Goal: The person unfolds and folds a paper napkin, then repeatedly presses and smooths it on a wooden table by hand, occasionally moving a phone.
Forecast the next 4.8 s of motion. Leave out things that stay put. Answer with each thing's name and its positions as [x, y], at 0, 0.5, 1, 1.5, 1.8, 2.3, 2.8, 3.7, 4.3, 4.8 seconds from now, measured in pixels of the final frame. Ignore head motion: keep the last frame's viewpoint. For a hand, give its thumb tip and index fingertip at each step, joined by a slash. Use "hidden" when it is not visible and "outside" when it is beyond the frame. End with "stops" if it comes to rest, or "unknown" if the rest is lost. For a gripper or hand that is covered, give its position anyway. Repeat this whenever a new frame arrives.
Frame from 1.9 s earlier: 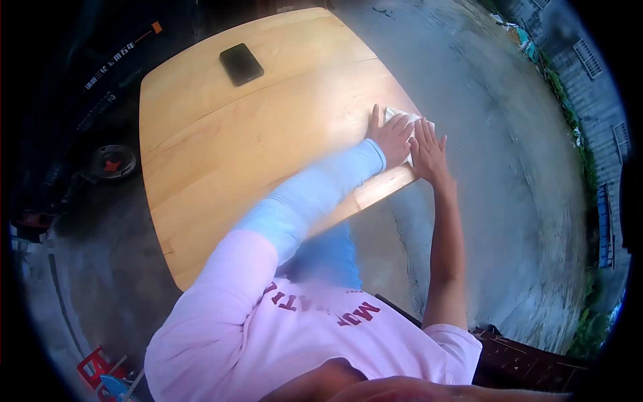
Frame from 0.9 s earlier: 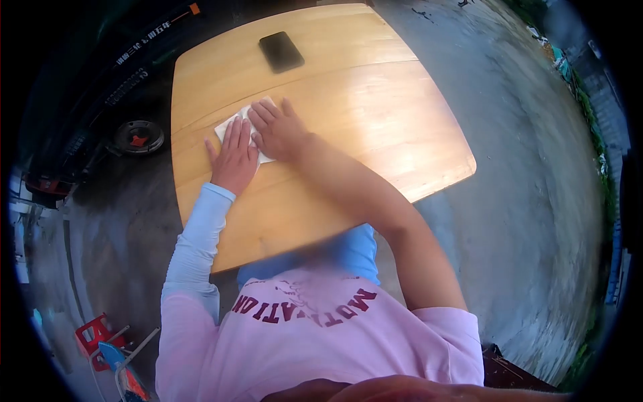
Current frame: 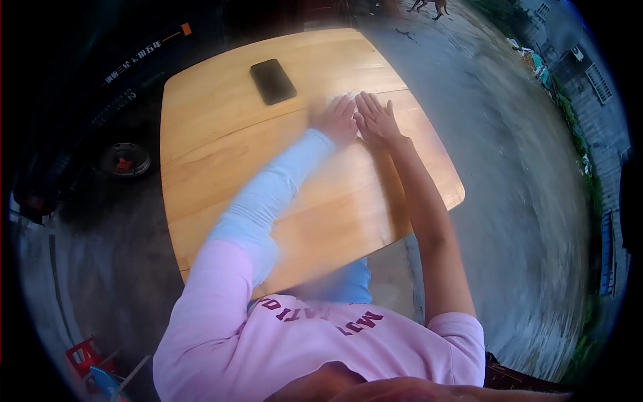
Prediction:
white paper napkin: [348, 113] [181, 170] [214, 249] [304, 131] [382, 104] [419, 151] [368, 226] [177, 198] [203, 239] [218, 176]
left hand: [352, 125]/[353, 106] [187, 177]/[179, 156] [221, 265]/[203, 239] [310, 138]/[306, 114] [388, 112]/[388, 94] [421, 157]/[424, 137] [370, 233]/[381, 206] [179, 209]/[170, 186] [207, 253]/[193, 224] [224, 185]/[219, 158]
right hand: [356, 118]/[359, 98] [189, 166]/[185, 146] [218, 250]/[204, 223] [316, 132]/[315, 109] [394, 107]/[394, 89] [428, 153]/[432, 138] [378, 229]/[394, 204] [181, 198]/[177, 175] [210, 239]/[201, 210] [227, 173]/[227, 149]

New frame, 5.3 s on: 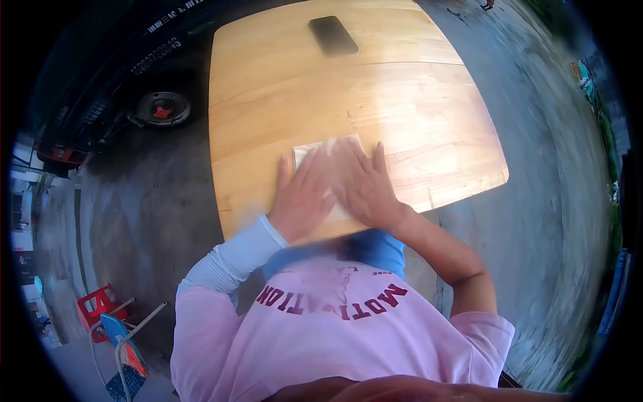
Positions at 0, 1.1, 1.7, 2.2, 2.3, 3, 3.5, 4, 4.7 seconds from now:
white paper napkin: [330, 178] [374, 166] [405, 96] [425, 107] [434, 87] [484, 158] [423, 194] [476, 168] [451, 190]
left hand: [331, 196]/[331, 160] [375, 186]/[379, 153] [407, 116]/[412, 90] [431, 121]/[433, 94] [440, 101]/[440, 79] [480, 167]/[490, 149] [416, 205]/[433, 183] [476, 181]/[487, 162] [444, 202]/[464, 182]
right hand: [337, 186]/[338, 151] [382, 172]/[389, 143] [409, 107]/[414, 87] [439, 113]/[441, 92] [447, 96]/[449, 77] [490, 163]/[499, 151] [426, 202]/[439, 182] [485, 179]/[497, 164] [456, 194]/[474, 182]

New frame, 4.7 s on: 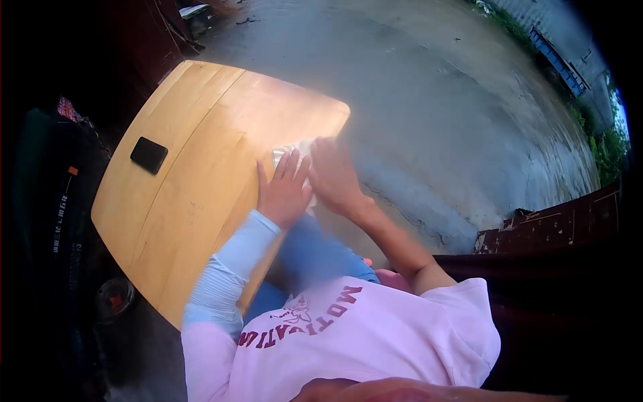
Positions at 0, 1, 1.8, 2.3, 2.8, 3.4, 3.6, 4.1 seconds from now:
white paper napkin: [302, 174] [182, 321] [170, 281] [155, 264] [178, 283] [169, 234] [167, 203] [225, 264]
left hand: [306, 187]/[306, 158] [195, 328]/[172, 321] [174, 294]/[154, 283] [163, 267]/[146, 252] [191, 285]/[168, 269] [181, 241]/[164, 221] [179, 207]/[165, 188] [242, 272]/[219, 248]
right hand: [311, 172]/[315, 147] [185, 322]/[164, 310] [176, 279]/[161, 259] [159, 274]/[146, 253] [190, 293]/[167, 267] [181, 243]/[166, 221] [177, 209]/[167, 188] [242, 281]/[221, 244]

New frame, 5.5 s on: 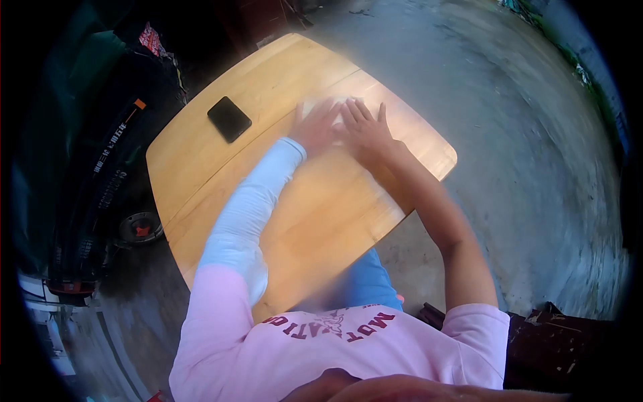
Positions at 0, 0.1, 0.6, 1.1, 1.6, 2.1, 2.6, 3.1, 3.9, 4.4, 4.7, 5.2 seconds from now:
white paper napkin: [331, 120] [346, 103] [379, 130] [268, 223] [301, 187] [427, 162] [292, 245] [259, 242] [252, 232] stops
left hand: [338, 129]/[337, 104] [357, 113]/[357, 89] [381, 143]/[388, 119] [269, 234]/[268, 204] [305, 196]/[307, 167] [421, 173]/[432, 151] [289, 258]/[290, 228] [257, 258]/[247, 230] [220, 192]/[210, 177] [225, 191]/[212, 174] stops
right hand: [342, 133]/[345, 106] [360, 117]/[359, 97] [384, 148]/[392, 125] [269, 246]/[276, 209] [310, 204]/[321, 170] [426, 181]/[443, 160] [297, 266]/[305, 230] [439, 164]/[456, 148] [224, 131]/[232, 95] [229, 123]/[233, 90] [222, 128]/[229, 90] [243, 96]/[246, 84]

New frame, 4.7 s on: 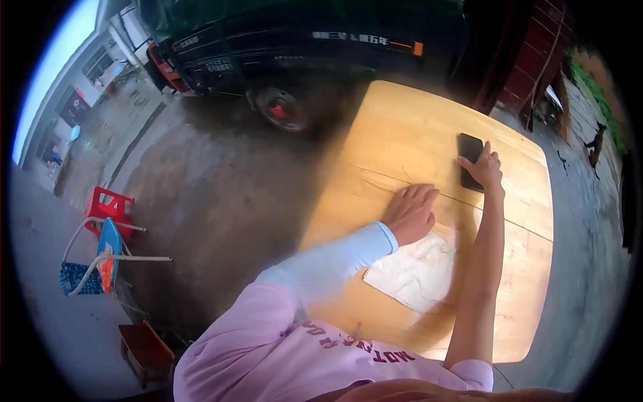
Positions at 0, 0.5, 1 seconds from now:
right hand: [458, 160]/[489, 141] [492, 160]/[498, 152] [502, 147]/[507, 139]

